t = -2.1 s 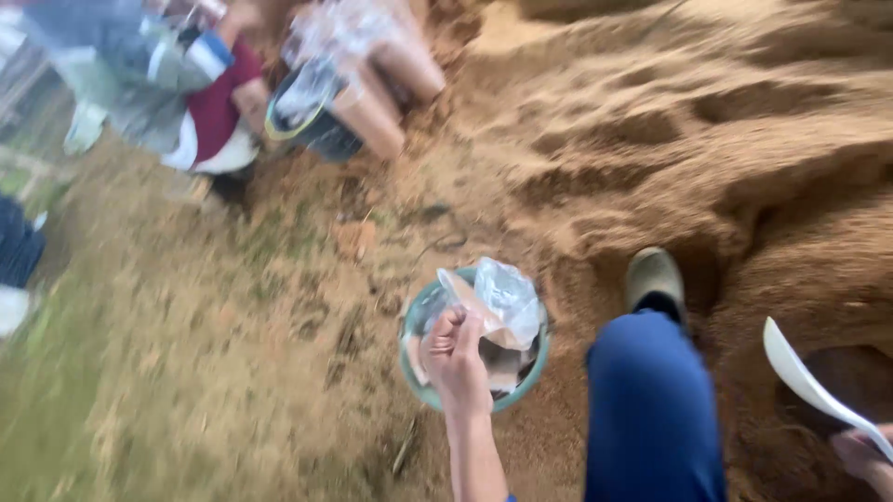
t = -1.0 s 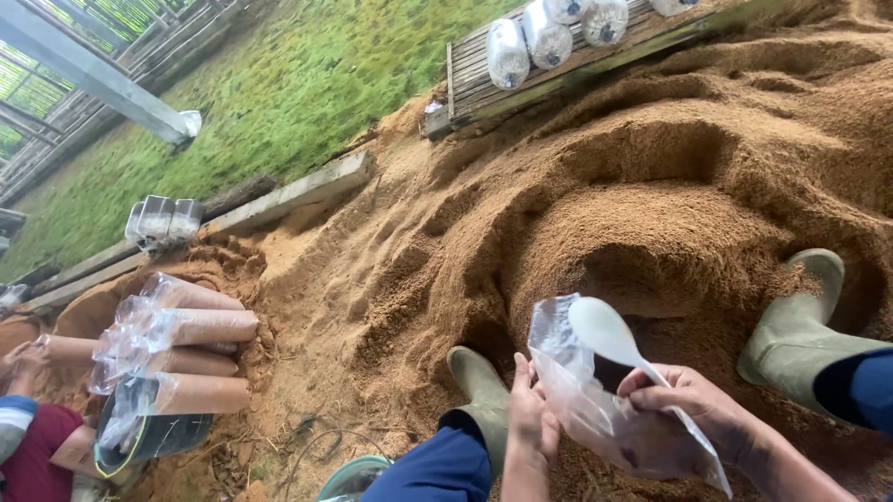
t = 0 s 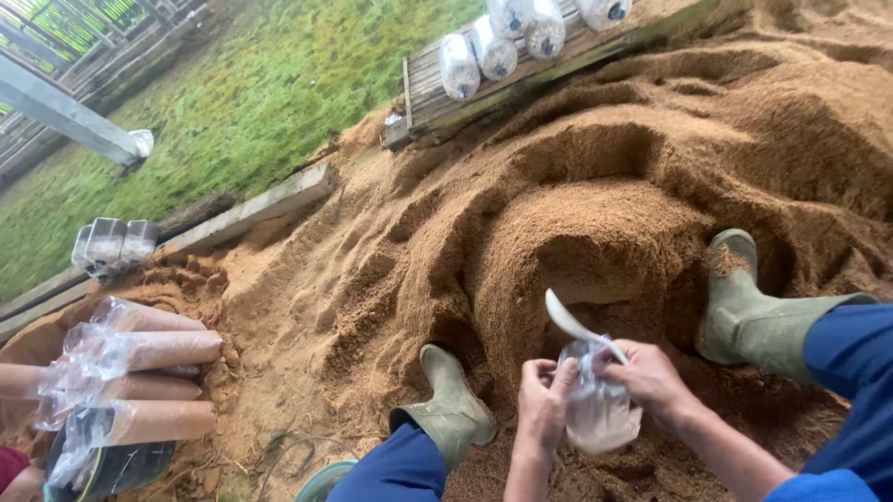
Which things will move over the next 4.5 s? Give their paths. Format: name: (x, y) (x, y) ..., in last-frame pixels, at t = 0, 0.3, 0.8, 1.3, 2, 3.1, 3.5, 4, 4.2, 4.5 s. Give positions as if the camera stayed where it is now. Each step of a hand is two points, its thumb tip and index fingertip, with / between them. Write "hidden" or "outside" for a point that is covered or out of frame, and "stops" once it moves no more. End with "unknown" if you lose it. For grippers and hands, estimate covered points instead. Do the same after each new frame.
white plastic scoop: (565, 318) (553, 355) (581, 328) (567, 350) (613, 372) (600, 354) (624, 306) (596, 356) (587, 351) (585, 365)
clear plastic bag: (599, 402) (586, 409) (591, 395) (600, 418) (540, 394) (549, 369) (576, 377) (597, 397) (586, 390) (580, 395)
left hand: (569, 366)/(560, 367) (569, 404)/(559, 390) (547, 396)/(544, 383) (568, 391)/(564, 384) (510, 410)/(508, 390) (528, 396)/(516, 361) (551, 390)/(546, 381) (572, 404)/(551, 382) (563, 411)/(548, 385) (559, 408)/(544, 369)
right hand: (598, 367)/(594, 368) (607, 393)/(598, 392) (625, 367)/(618, 372) (610, 388)/(598, 374) (641, 389)/(645, 401) (611, 362)/(610, 357) (661, 323)/(657, 335) (643, 369)/(648, 377) (641, 366)/(649, 379) (632, 371)/(645, 382)

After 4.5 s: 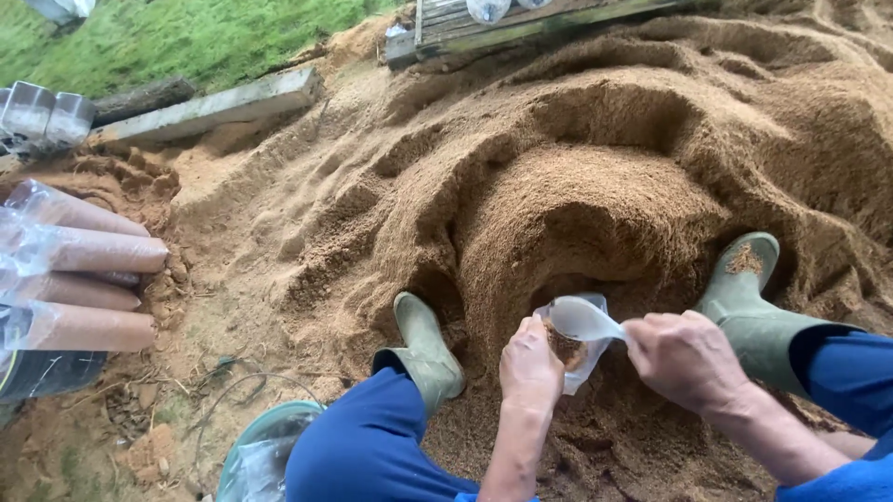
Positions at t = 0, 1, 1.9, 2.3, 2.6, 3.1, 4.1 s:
white plastic scoop: (583, 321) (573, 391) (586, 293) (614, 269) (580, 328) (625, 292) (607, 310)
clear plastic bag: (573, 349) (506, 350) (550, 350) (566, 346) (570, 350) (550, 341) (553, 333)
left hand: (551, 359)/(540, 320) (472, 368)/(466, 331) (512, 361)/(524, 327) (533, 365)/(532, 321) (534, 359)/(533, 318) (519, 360)/(514, 317) (522, 348)/(522, 310)
right hand: (631, 331)/(640, 343) (596, 393)/(599, 402) (615, 308)/(612, 306) (660, 288)/(648, 284) (626, 334)/(631, 339) (661, 318)/(656, 324) (620, 318)/(617, 312)

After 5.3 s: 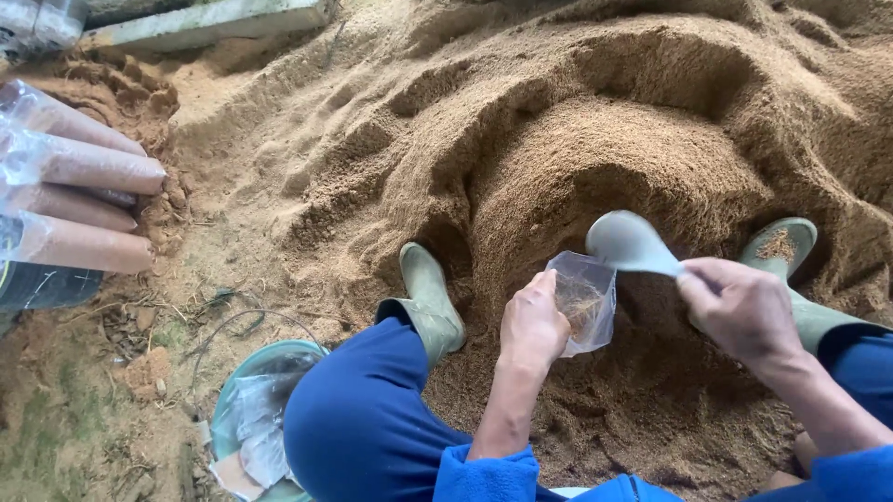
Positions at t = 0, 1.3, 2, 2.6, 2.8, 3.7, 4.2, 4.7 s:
white plastic scoop: (632, 245) (588, 292) (634, 257) (588, 310) (580, 309) hidden hidden hidden
clear plastic bag: (582, 303) (558, 299) (572, 303) (586, 307) (589, 312) (598, 331) (593, 335) (598, 321)
left hand: (545, 319)/(552, 277) (520, 317)/(522, 278) (531, 324)/(537, 280) (561, 333)/(560, 308) (558, 327)/(556, 307) (555, 325)/(568, 317) (550, 319)/(563, 311) (565, 315)/(564, 300)
right hand: (690, 281)/(681, 269) (600, 293)/(601, 300) (673, 276)/(665, 279) (635, 316)/(633, 318) (616, 315)/(618, 314) (575, 334)/(577, 327) (560, 326)/(566, 317) (556, 330)/(565, 325)

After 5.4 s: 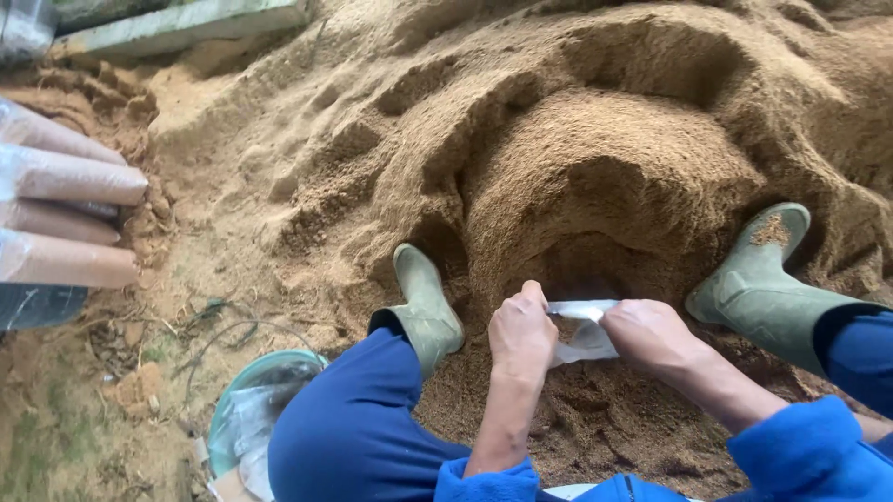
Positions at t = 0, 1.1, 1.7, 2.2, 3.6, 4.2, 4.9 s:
white plastic scoop: (580, 310) (648, 300) (593, 274) (620, 256) (667, 298) (663, 284) (645, 268)
clear plastic bag: (580, 335) (589, 321) (590, 316) (596, 323) (585, 323) stops
left hand: (535, 318)/(540, 315) (538, 319)/(547, 292) (543, 315)/(546, 285) (544, 322)/(560, 281) (536, 315)/(544, 291) (545, 315)/(551, 283) (540, 311)/(547, 281)
right hand: (618, 336)/(622, 337) (680, 324)/(669, 320) (609, 287)/(601, 279) (663, 279)/(648, 269) (705, 306)/(708, 325) (673, 294)/(671, 297) (657, 277)/(653, 279)

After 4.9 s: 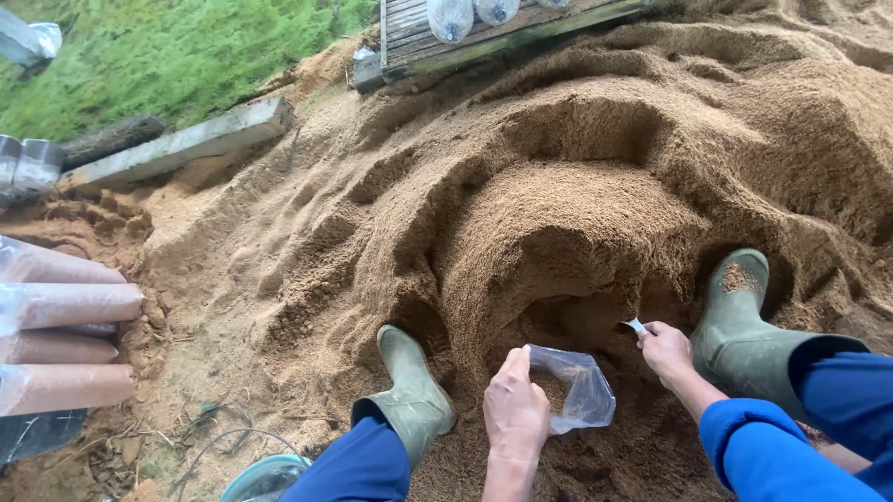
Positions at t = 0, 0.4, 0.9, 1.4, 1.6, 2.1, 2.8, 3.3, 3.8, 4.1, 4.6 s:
white plastic scoop: (631, 323) (624, 323) (615, 299) (588, 359) (580, 353) (642, 365) (590, 332) (608, 305) (581, 356) (570, 345) (636, 324)
left hand: (522, 386)/(526, 353) (525, 389)/(535, 358) (533, 401)/(546, 369) (542, 399)/(550, 371) (534, 405)/(544, 372) (522, 403)/(538, 369) (525, 390)/(522, 345) (533, 394)/(538, 350) (532, 392)/(542, 350) (521, 394)/(536, 359) (534, 389)/(526, 370)
right hand: (644, 331)/(641, 333) (638, 333)/(634, 332) (659, 325)/(650, 327) (660, 378)/(683, 392) (647, 372)/(653, 388) (677, 365)/(677, 382) (600, 336)/(600, 334) (649, 324)/(645, 325) (642, 371)/(653, 380) (632, 350)/(641, 364) (671, 343)/(666, 349)

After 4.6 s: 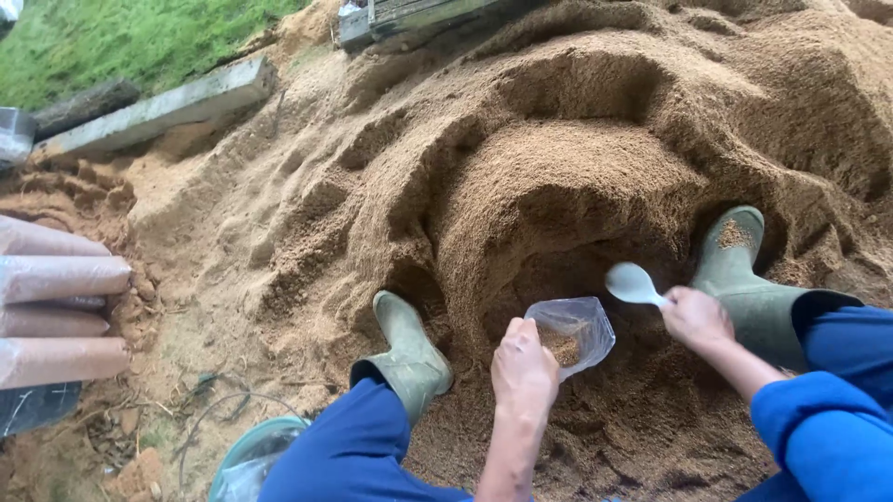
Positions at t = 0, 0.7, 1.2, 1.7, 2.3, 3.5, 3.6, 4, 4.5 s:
white plastic scoop: (633, 284) (595, 290) (586, 287) (606, 261) (574, 304) (578, 292) (583, 288) (609, 265) (579, 346)
clear plastic bag: (571, 336) (572, 330) (571, 329) (570, 336) (569, 342) (566, 334) (570, 337) (572, 351) (573, 370)
left hand: (536, 349)/(528, 331) (530, 353)/(521, 305) (529, 349)/(534, 318) (533, 356)/(538, 321) (528, 361)/(529, 321) (521, 362)/(538, 335) (522, 361)/(537, 333) (528, 374)/(537, 345) (548, 395)/(540, 367)
right hand: (669, 301)/(663, 308) (606, 297)/(603, 289) (608, 299)/(600, 296) (654, 280)/(640, 275) (634, 303)/(640, 316) (600, 301)/(595, 296) (607, 295)/(606, 294) (654, 276)/(647, 280) (637, 359)/(632, 357)

